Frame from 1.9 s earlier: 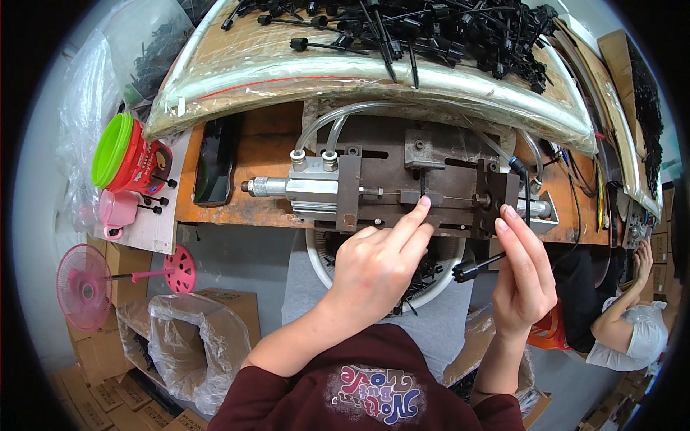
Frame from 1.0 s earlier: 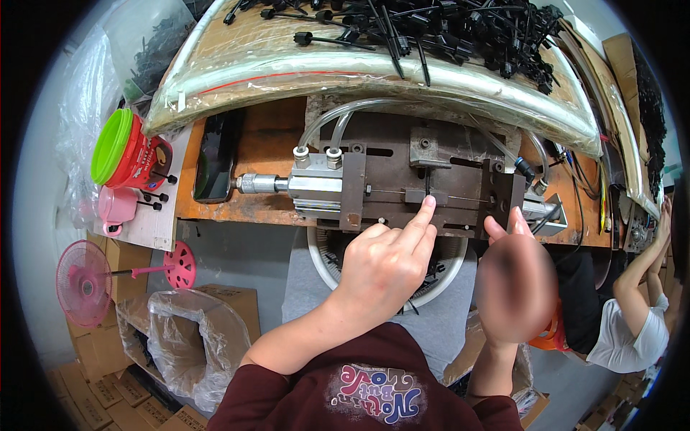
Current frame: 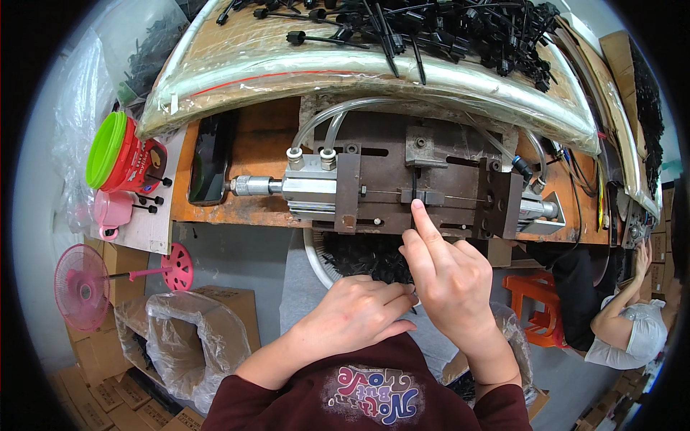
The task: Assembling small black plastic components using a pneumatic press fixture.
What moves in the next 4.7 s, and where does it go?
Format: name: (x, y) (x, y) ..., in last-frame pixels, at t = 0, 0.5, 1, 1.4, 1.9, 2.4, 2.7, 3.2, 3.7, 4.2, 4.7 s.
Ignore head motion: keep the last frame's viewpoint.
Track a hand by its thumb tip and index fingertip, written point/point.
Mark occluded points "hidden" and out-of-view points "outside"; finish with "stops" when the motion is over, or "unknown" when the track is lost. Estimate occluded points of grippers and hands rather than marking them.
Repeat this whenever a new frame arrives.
black plastic stem with cap: (418, 58) (418, 58) (418, 58) (418, 58) (418, 58) (418, 58) (418, 58) (418, 58) (404, 68) (390, 77) (409, 57)
tangled bunch of black plastic stems: hidden hidden hidden hidden hidden hidden hidden hidden hidden (537, 52) (542, 35)
left hand: (409, 329)/(406, 304) (410, 334)/(404, 314) (412, 335)/(409, 314) (409, 333)/(407, 317) (412, 336)/(407, 326) (414, 337)/(412, 326) (417, 332)/(416, 322) (441, 234)/(449, 205) (387, 103)/(410, 86) (369, 73)/(371, 61) (394, 90)/(399, 54)
right hand: (420, 252)/(419, 236) (416, 250)/(425, 237) (418, 249)/(425, 237) (414, 200)/(437, 182) (383, 35)/(404, 24) (434, 26)/(442, 13) (453, 30)/(458, 15) (479, 37)/(480, 32) (516, 49)/(513, 45) (557, 61)/(552, 52) (561, 36)/(555, 28)

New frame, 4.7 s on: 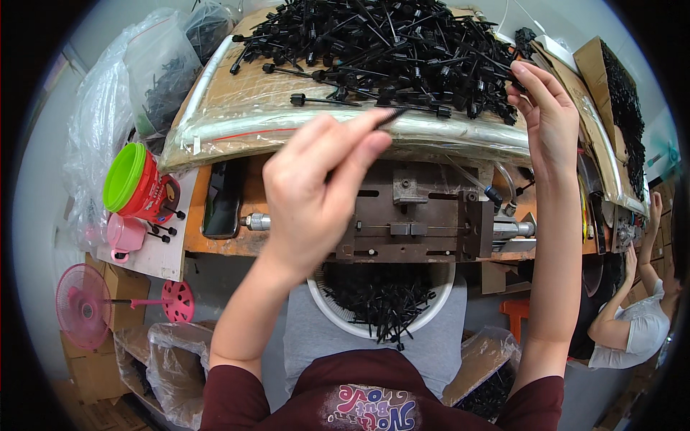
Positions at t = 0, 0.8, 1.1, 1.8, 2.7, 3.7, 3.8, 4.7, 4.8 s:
black plastic stem with cap: (388, 119) (408, 227) (410, 221) (409, 221) (386, 252) hidden hidden hidden hidden
tangled bunch of black plastic stems: (505, 73) (516, 85) (504, 107) (504, 166) (479, 83) hidden hidden hidden hidden
black plastic stem with cap: hidden hidden hidden hidden hidden (497, 68) (496, 72) (493, 230) (491, 237)
left hand: (378, 145)/(381, 115) (408, 286)/(410, 271) (409, 274)/(410, 260) (407, 274)/(408, 262) (370, 311)/(370, 284) (397, 106)/(394, 53) (413, 109)/(407, 48) (405, 278)/(407, 265) (406, 274)/(408, 260)
right hand: (521, 71)/(516, 63) (555, 98)/(543, 79) (553, 128)/(542, 106) (548, 180)/(539, 162) (483, 80)/(485, 71) (513, 81)/(508, 74) (513, 85)/(507, 77) (499, 233)/(503, 221) (494, 243)/(499, 230)

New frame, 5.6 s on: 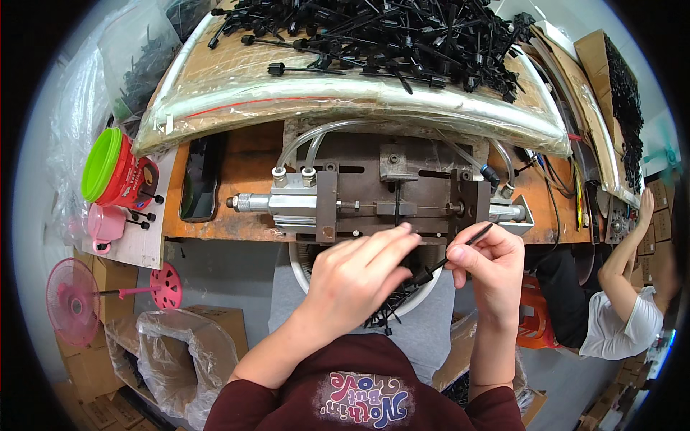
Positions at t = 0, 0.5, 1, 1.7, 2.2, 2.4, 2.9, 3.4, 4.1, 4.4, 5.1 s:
black plastic stem with cap: (451, 256) (436, 259) (424, 280) (423, 281) (418, 283) (415, 281) (397, 199) (400, 196) hidden hidden hidden
left hand: (404, 275)/(413, 244) (415, 316)/(427, 295) (399, 329)/(408, 309) (399, 331)/(406, 310) (393, 329)/(405, 307) (395, 327)/(405, 304) (395, 259)/(398, 243) (394, 254)/(394, 242) (344, 290)/(334, 260) (303, 263)/(281, 241) (316, 275)/(292, 251)
right hand: (448, 251)/(450, 245) (457, 224)/(436, 224) (456, 226)/(438, 234) (446, 243)/(433, 248) (441, 247)/(429, 249) (435, 248)/(426, 245) (416, 300)/(417, 293) (379, 346)/(404, 314) (375, 291)/(376, 266) (370, 266)/(371, 237) (349, 355)/(342, 353)

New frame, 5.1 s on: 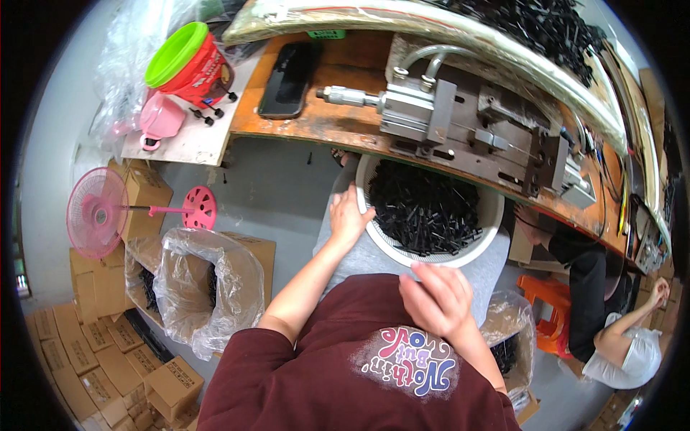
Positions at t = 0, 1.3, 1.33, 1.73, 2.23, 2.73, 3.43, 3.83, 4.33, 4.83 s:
left hand: (371, 212)/(351, 183) (393, 223)/(364, 181) (398, 228)/(377, 190) (548, 416)/(571, 391) (562, 396)/(610, 349) (497, 365)/(565, 293) (523, 396)/(523, 430) (458, 286)/(493, 287) (495, 316)/outside outside
right hand: (409, 285)/(406, 278) (549, 400)/(515, 418) (551, 385)/(521, 386) unknown

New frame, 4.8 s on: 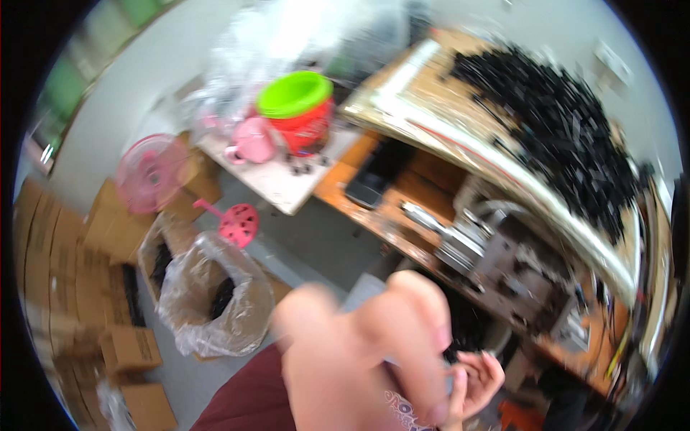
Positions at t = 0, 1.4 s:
left hand: outside/(384, 426) (482, 311)/(489, 313)
right hand: (458, 371)/(488, 354) (495, 343)/(518, 323)

